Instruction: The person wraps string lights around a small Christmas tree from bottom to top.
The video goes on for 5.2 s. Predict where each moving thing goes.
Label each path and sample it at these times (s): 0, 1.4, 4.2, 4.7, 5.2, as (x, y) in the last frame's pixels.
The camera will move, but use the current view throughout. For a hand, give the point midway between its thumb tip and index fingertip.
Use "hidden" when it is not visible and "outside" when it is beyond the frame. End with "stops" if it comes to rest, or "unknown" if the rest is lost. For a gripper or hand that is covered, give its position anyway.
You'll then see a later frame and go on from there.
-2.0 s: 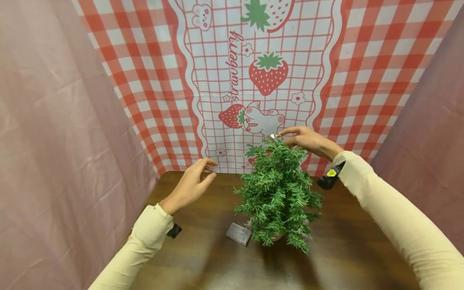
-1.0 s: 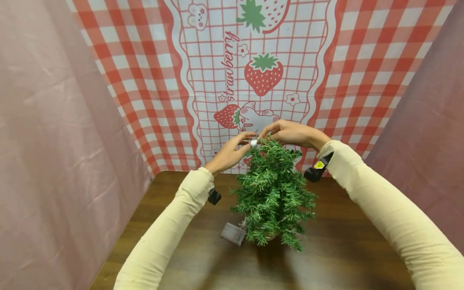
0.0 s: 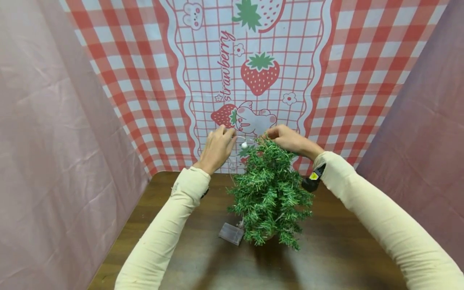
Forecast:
string lights with clear battery box: (245, 145) (241, 162) (233, 179) (237, 163) (231, 173)
left hand: (238, 138) (233, 158) (235, 174) (231, 165) (234, 172)
right hand: (272, 139) (275, 150) unknown

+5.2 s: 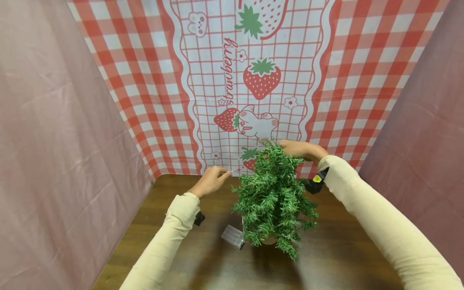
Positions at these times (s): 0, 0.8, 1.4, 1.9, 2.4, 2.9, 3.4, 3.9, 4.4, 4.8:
string lights with clear battery box: (233, 175) (219, 199) (222, 188) (239, 178) (254, 178) (269, 180) (277, 182) (287, 180) (310, 167) (300, 153)
left hand: (236, 174) (233, 182) (228, 179) (234, 165) (260, 175) (269, 181) (275, 169) (279, 174) stops

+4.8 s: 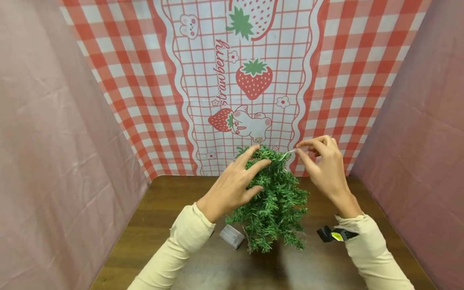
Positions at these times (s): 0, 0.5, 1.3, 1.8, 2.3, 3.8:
string lights with clear battery box: (291, 151) (284, 146) (262, 141) (261, 142) (261, 142) (261, 161)
left hand: (270, 174) (270, 175) (270, 171) (262, 146) (264, 147) (244, 167)
right hand: (301, 148) (289, 143) (270, 140) (268, 139) (269, 139) (281, 159)

